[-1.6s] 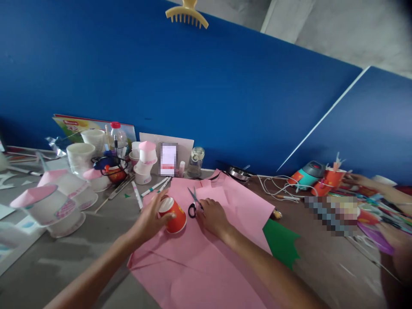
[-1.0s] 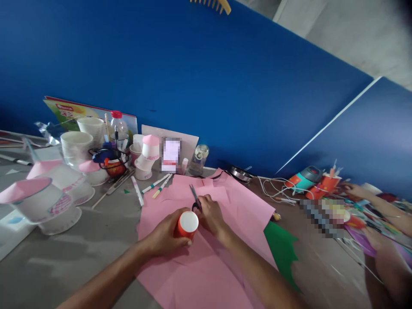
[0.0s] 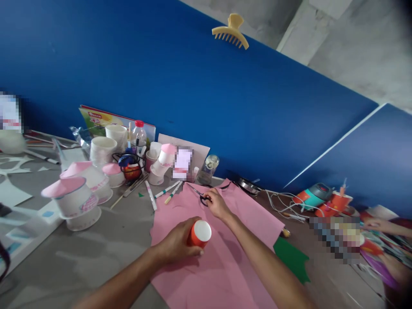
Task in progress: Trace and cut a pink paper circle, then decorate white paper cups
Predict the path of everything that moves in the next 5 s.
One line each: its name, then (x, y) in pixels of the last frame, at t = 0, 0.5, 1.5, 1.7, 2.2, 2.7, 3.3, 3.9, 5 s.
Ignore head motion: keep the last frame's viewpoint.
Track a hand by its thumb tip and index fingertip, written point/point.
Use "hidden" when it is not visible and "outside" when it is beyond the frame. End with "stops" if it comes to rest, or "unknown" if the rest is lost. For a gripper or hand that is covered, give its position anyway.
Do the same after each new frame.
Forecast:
red paper cup: (200, 234) (200, 231) (193, 227) (190, 226) (190, 225) (191, 224) (190, 228) (195, 226) (196, 229)
pink paper sheet with curved cutout: (196, 238) (198, 239) (196, 235) (195, 231) stops
left hand: (199, 252)/(205, 226) (200, 246)/(203, 224) (196, 239)/(197, 214) (194, 237)/(195, 213) (195, 235)/(192, 214) (197, 235)/(191, 212) (192, 240)/(189, 214) (192, 242)/(195, 215) (171, 238)/(190, 217)
right hand: (208, 201)/(203, 199) (215, 239)/(212, 223) (203, 254)/(198, 223) (207, 248)/(200, 219) (206, 241)/(201, 215) (206, 241)/(202, 215) (206, 241)/(202, 215) (194, 247)/(201, 208) (195, 245)/(194, 217)

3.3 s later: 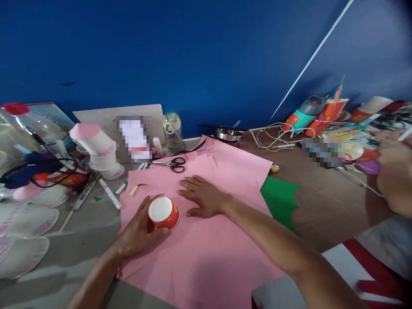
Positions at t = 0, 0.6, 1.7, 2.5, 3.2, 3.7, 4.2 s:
left hand: (168, 226)/(162, 197) (169, 226)/(167, 198) (147, 231)/(163, 201) (145, 233)/(162, 201) (146, 233)/(161, 202) (145, 232)/(161, 202) (142, 225)/(157, 199)
right hand: (186, 217)/(177, 192) (168, 235)/(167, 190) (168, 233)/(163, 202) (165, 231)/(165, 204) (164, 229)/(165, 202) (163, 233)/(163, 203) (164, 233)/(165, 202)

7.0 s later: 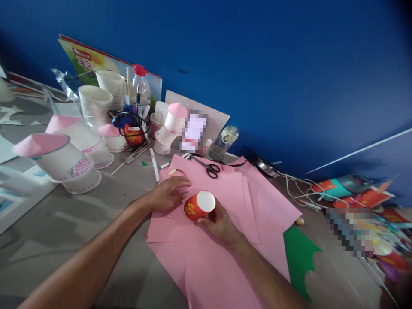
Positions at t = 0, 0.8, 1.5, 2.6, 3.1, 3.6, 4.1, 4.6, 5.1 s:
red paper cup: (200, 206) (210, 206) (209, 202) (203, 202) (204, 201) (204, 202) stops
white marker with pink tip: (154, 165) (154, 165) (154, 165) (154, 165) (145, 171) (221, 166) (222, 171) (223, 169) (224, 174)
left hand: (185, 193)/(193, 185) (206, 210)/(218, 204) (208, 210)/(212, 211) (206, 216)/(211, 212) (206, 216)/(210, 211) (204, 215)/(209, 212) (206, 215)/(211, 211) stops
right hand: (197, 219)/(201, 198) (200, 217)/(201, 203) (213, 203)/(211, 190) (167, 166)/(160, 165) (149, 168)/(145, 171) (218, 160)/(212, 159) (217, 175)/(212, 174) (221, 175)/(215, 182) (227, 178)/(219, 178)

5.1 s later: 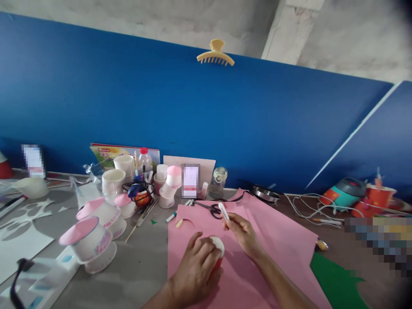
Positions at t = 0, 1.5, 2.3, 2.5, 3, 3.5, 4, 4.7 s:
white marker with pink tip: (225, 215) (200, 237) (176, 218) (183, 221) (208, 236) (255, 210) (239, 212) (227, 222)
white marker cap: hidden (220, 250) (219, 214) stops
left hand: (218, 265)/(224, 256) (196, 232)/(198, 233) (174, 210)/(174, 210) (181, 216)/(180, 216) (216, 236)/(215, 238) (217, 263)/(224, 246) (209, 260)/(221, 255) (221, 264)/(225, 254)
right hand: (226, 220)/(222, 221) (223, 250)/(232, 265) (231, 215)/(229, 208) (234, 214)/(226, 216) (222, 252)/(217, 247) (248, 217)/(247, 221) (235, 217)/(232, 214) (223, 218)/(223, 226)

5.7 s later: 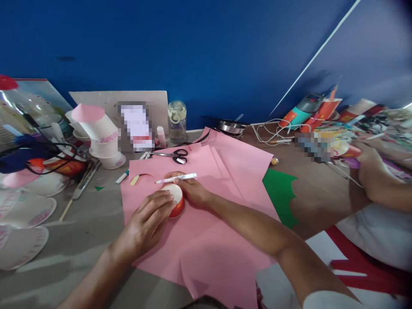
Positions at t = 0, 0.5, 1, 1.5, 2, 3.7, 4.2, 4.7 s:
left hand: (166, 212)/(179, 204) (166, 212)/(178, 204) (167, 213)/(179, 205) (175, 218)/(180, 205) (186, 224)/(191, 207) (187, 221)/(189, 203) stops
right hand: (172, 178)/(167, 178) (172, 178)/(167, 178) (172, 179)/(167, 178) (175, 175)/(174, 173) (167, 179)/(170, 181) unknown

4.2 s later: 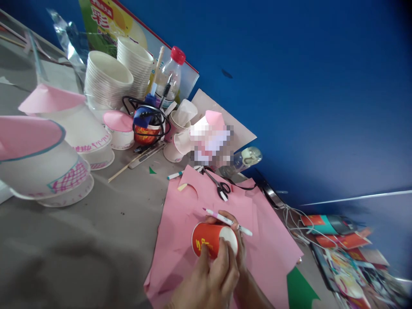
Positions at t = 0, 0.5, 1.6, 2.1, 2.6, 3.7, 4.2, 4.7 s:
red paper cup: (214, 240) (214, 241) (214, 241) (214, 241) (213, 239) (240, 256) (233, 253) (231, 251)
white marker with pink tip: (228, 221) hidden (210, 211) (213, 207) (243, 230) outside (213, 305) (186, 288)
left hand: (230, 279)/(234, 257) (231, 280)/(236, 259) (228, 279)/(231, 258) (227, 280)/(232, 259) (228, 284)/(231, 260) (231, 253)/(247, 235) (241, 237)/(239, 222) (238, 236)/(238, 221)

